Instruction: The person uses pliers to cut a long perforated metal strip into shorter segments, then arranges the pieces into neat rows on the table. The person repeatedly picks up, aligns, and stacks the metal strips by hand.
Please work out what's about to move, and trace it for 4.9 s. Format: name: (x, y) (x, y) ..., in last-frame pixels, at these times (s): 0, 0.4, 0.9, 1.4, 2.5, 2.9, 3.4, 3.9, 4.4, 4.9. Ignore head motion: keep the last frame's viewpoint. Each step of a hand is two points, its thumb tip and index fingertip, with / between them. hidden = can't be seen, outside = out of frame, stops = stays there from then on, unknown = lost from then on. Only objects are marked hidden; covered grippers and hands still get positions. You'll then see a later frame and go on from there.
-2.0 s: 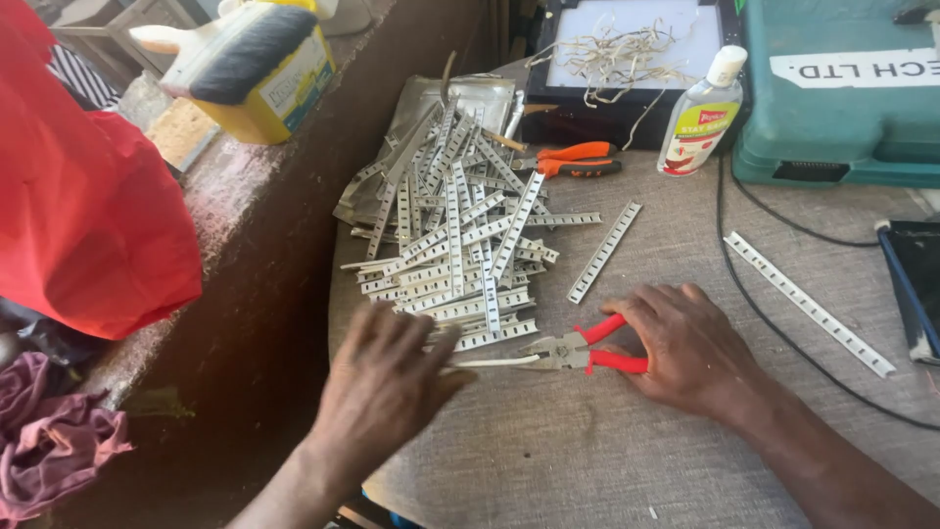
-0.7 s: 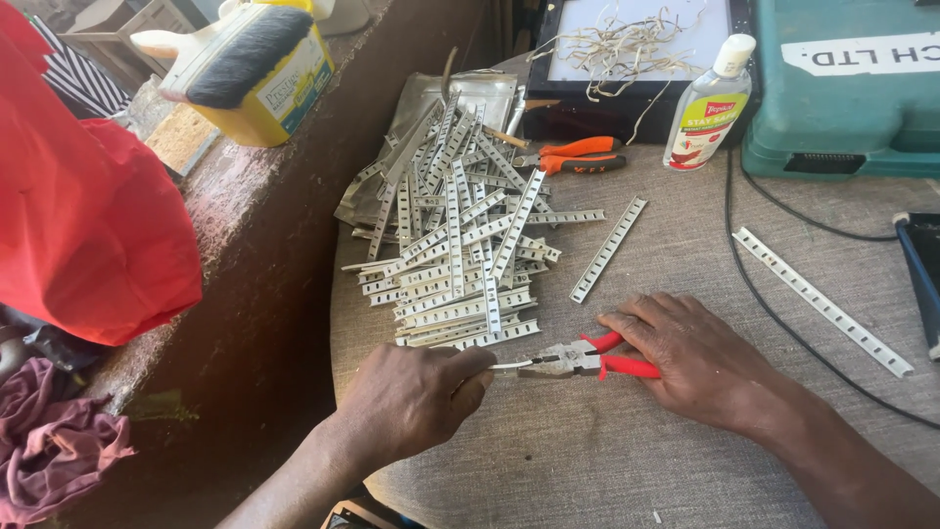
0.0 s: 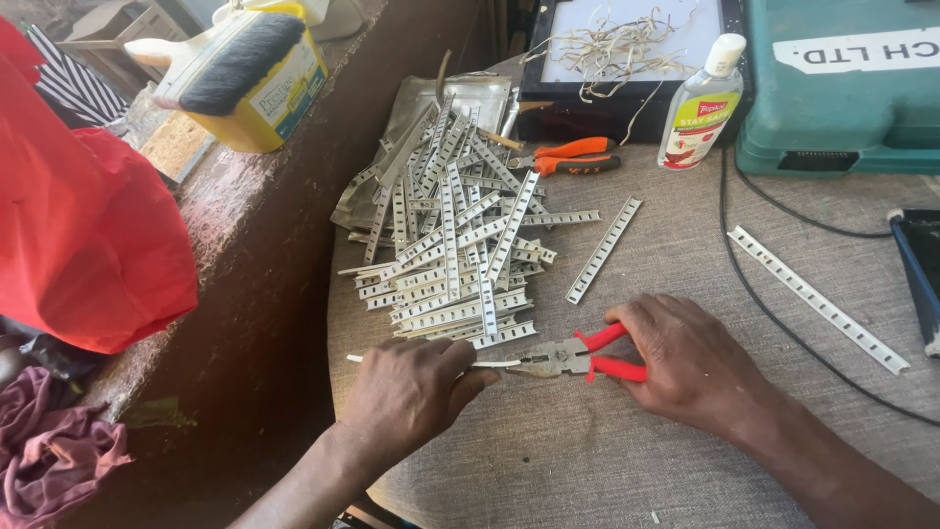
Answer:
red-handled pliers: (582, 357) (583, 353) (580, 357) (588, 347) (586, 351) (585, 350) (582, 346) (626, 304) (575, 355) (571, 352)
long perforated metal strip: (448, 363) (443, 357) (439, 356) (450, 358) (441, 362) (439, 356) (443, 353) (425, 285) (426, 305) (448, 310)
left hand: (495, 379)/(450, 382) (500, 369)/(453, 377) (499, 367)/(451, 373) (492, 370)/(468, 362) (494, 370)/(448, 379) (495, 364)/(451, 370) (493, 350)/(453, 355) (408, 287)/(447, 306) (351, 269)/(384, 266) (331, 280)/(391, 299)
right hand: (612, 379)/(611, 325) (599, 370)/(620, 342) (591, 382)/(619, 351) (615, 365)/(612, 305) (598, 381)/(598, 305) (612, 367)/(624, 333) (588, 362)/(630, 342) (660, 311)/(664, 240) (609, 390)/(596, 310) (589, 382)/(587, 309)

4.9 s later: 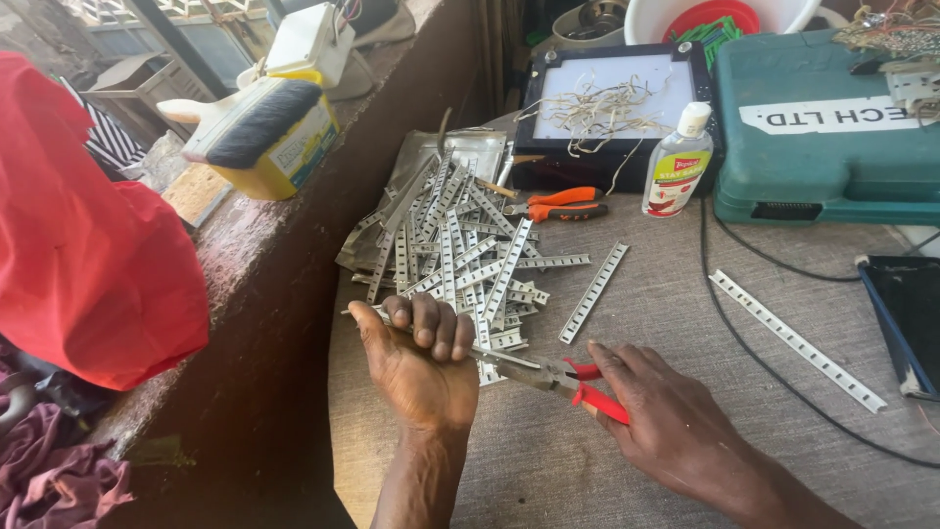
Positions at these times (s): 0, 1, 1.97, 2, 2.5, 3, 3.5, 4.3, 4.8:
red-handled pliers: (573, 384) (587, 373) (594, 376) (593, 381) (589, 370) (601, 369) (591, 368) (595, 369) (588, 391)
long perforated metal strip: (455, 341) (477, 364) (485, 374) (482, 378) (476, 374) (481, 368) (482, 360) (427, 348) (423, 370)
left hand: (348, 310)/(403, 329) (485, 375)/(454, 367) (489, 390)/(457, 378) (489, 391)/(456, 380) (486, 394)/(464, 374) (437, 397)/(429, 335) (399, 349)/(435, 351) (346, 337)/(367, 321) (395, 276)/(427, 269)
right hand: (591, 413)/(588, 342) (610, 401)/(609, 365) (618, 399)/(609, 364) (618, 401)/(609, 367) (637, 396)/(600, 333) (629, 396)/(610, 347) (631, 384)/(599, 334) (608, 398)/(595, 335) (612, 427)/(588, 375)

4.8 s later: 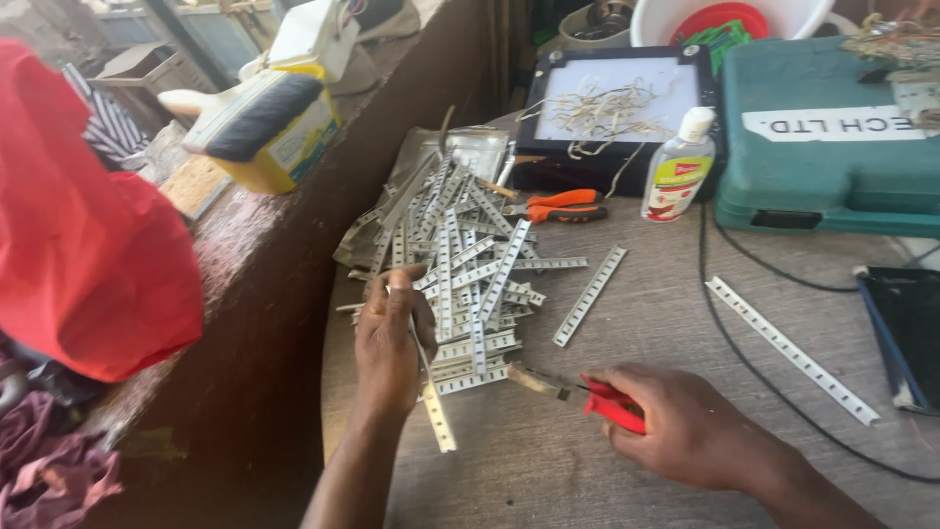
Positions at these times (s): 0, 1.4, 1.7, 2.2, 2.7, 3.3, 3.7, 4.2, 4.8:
red-handled pliers: (587, 397) (562, 411) (593, 388) (611, 340) (677, 314) (587, 400) stops
long perforated metal strip: (423, 370) (433, 283) stops
long perforated metal strip: (792, 350) (747, 306) (606, 279) (537, 266) (528, 280) (540, 314) (564, 309) (560, 306) (556, 297)
left hand: (397, 276)/(430, 269) (692, 300)/(678, 295) (547, 301)/(558, 283) (529, 305)/(512, 330) (515, 293)/(526, 274) (548, 320)/(531, 309) (560, 318)/(532, 319) (563, 314)/(535, 322) (556, 308)/(531, 314)
right hand: (611, 434)/(587, 381) (611, 438)/(608, 415) (629, 427)/(602, 387) (616, 377)/(614, 381) (728, 333)/(676, 295) (566, 339)/(577, 291) (578, 320)/(592, 304) (574, 318)/(597, 317) (682, 273)/(664, 240)

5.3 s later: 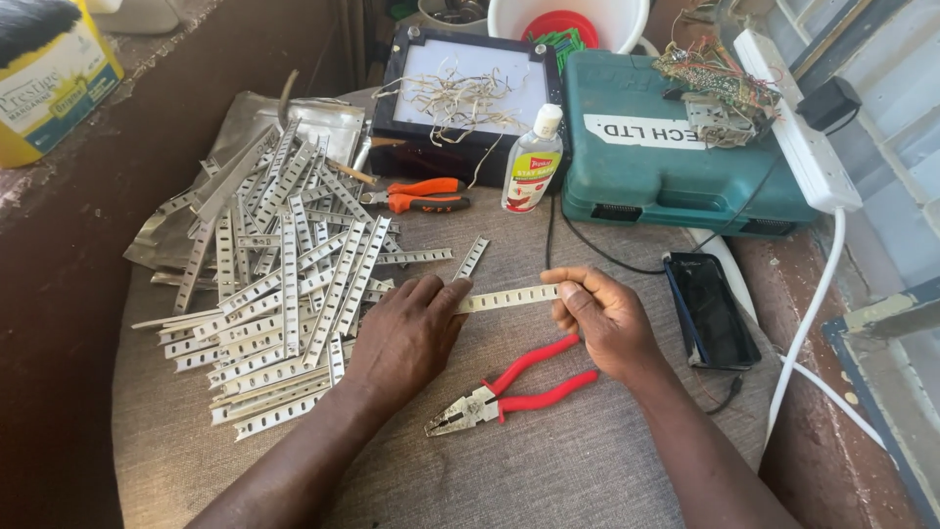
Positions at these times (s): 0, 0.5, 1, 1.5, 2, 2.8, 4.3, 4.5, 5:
red-handled pliers: (495, 398) (495, 398) (565, 381) (614, 305) stops
long perforated metal strip: (335, 294) (335, 294) (335, 294) (335, 294) (335, 294) (335, 294) (335, 294) (345, 261) (420, 316)
perforated metal strip: (463, 275) (463, 275) (463, 275) (463, 275) (463, 275) (499, 336) stops
long perforated metal strip: (488, 301) (474, 302) (468, 286) (485, 307) (516, 327) (529, 333) (514, 333) stops
short perforated metal strip: (363, 275) (363, 275) (363, 275) (363, 275) (363, 275) (363, 275) (363, 275) (365, 256) (435, 281)
left hand: (461, 317)/(465, 285) (469, 330)/(453, 310) (462, 315)/(450, 285) (469, 341)/(477, 292) (426, 290)/(436, 251) (488, 358)/(487, 353) (325, 237)/(324, 226) (376, 271)/(343, 250) (435, 311)/(439, 268)
right hand: (568, 287)/(547, 279) (509, 417)/(518, 342) (555, 402)/(578, 372) (586, 308)/(596, 300) (509, 314)/(519, 295) (537, 312)/(529, 301) (515, 321)/(513, 302) (512, 322)/(511, 302) (500, 325)/(506, 299)

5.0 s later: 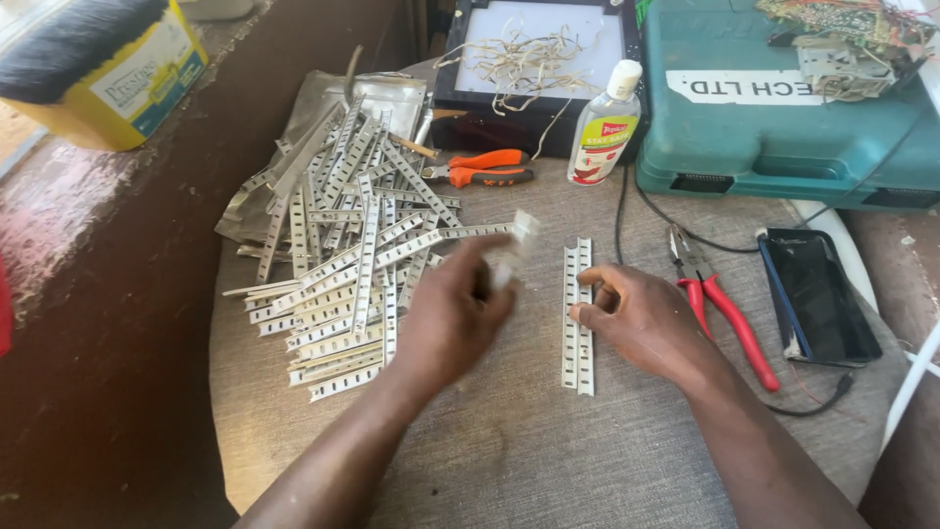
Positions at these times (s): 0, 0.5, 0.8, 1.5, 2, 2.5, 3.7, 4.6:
long perforated metal strip: (492, 301) (518, 349) (521, 350) (520, 343) (519, 344) (518, 342) (522, 347) (531, 373)
perforated metal strip: (570, 317) (570, 317) (570, 317) (555, 318) (545, 332) (552, 340) (538, 345) (548, 364)
long perforated metal strip: (585, 316) (601, 320) (597, 318) (597, 318) (597, 318) (597, 318) (599, 315) (609, 316)
short perforated metal strip: (508, 264) (533, 333) (542, 342) (534, 346) (531, 341) (502, 320) stops
left hand: (506, 296)/(510, 250) (519, 336)/(530, 318) (530, 346)/(530, 326) (519, 331)/(517, 306) (525, 343)/(518, 332) (496, 319)/(496, 313) (536, 406)/(528, 360) (533, 421)/(551, 398)
right hand: (576, 312)/(581, 283) (588, 314)/(597, 291) (579, 318)/(582, 291) (559, 353)/(552, 317) (558, 372)/(544, 351) (558, 342)/(558, 308) (578, 318)/(579, 286) (570, 309)/(553, 281)

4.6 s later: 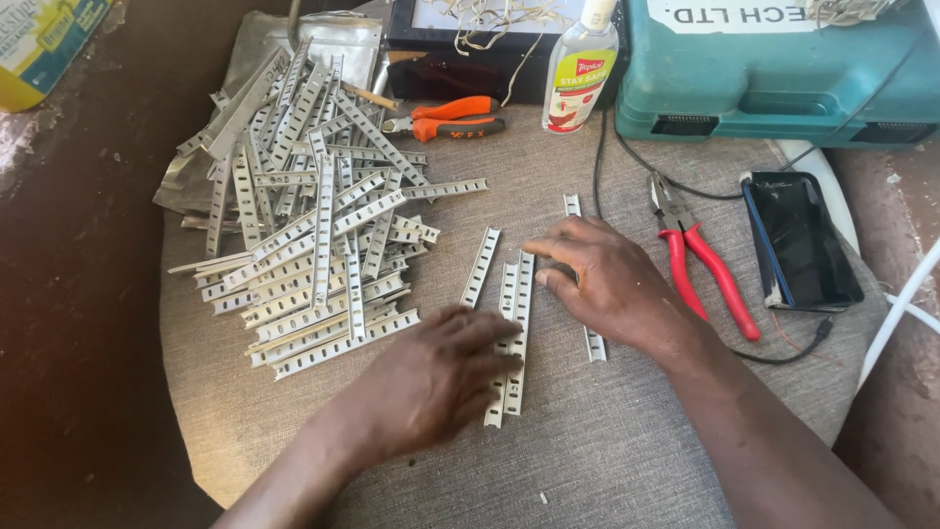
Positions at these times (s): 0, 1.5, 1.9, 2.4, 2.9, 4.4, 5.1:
long perforated metal strip: (502, 344) (511, 441) (510, 460) stops
perforated metal strip: (520, 332) (528, 441) (529, 461) stops
long perforated metal strip: (585, 278) (576, 282) (606, 275) (588, 285) (580, 289) stops
short perforated metal strip: (476, 279) (476, 279) (476, 279) (476, 279) (476, 279) (476, 304) (478, 299)
short perforated metal strip: (325, 231) (325, 231) (325, 231) (328, 228) (449, 241) (551, 280) (535, 269)
left hand: (505, 394)/(523, 369) (531, 522)/(536, 526) (533, 510)/(499, 498) (336, 254)/(306, 229) (442, 279)/(441, 253) (502, 262)/(501, 256) (483, 247)/(489, 240)
right hand: (543, 273)/(525, 243) (571, 253)/(567, 252) (587, 266)/(590, 251) (564, 262)/(569, 261) (583, 228)/(580, 221) (555, 256)/(544, 240) (558, 221)/(538, 208)

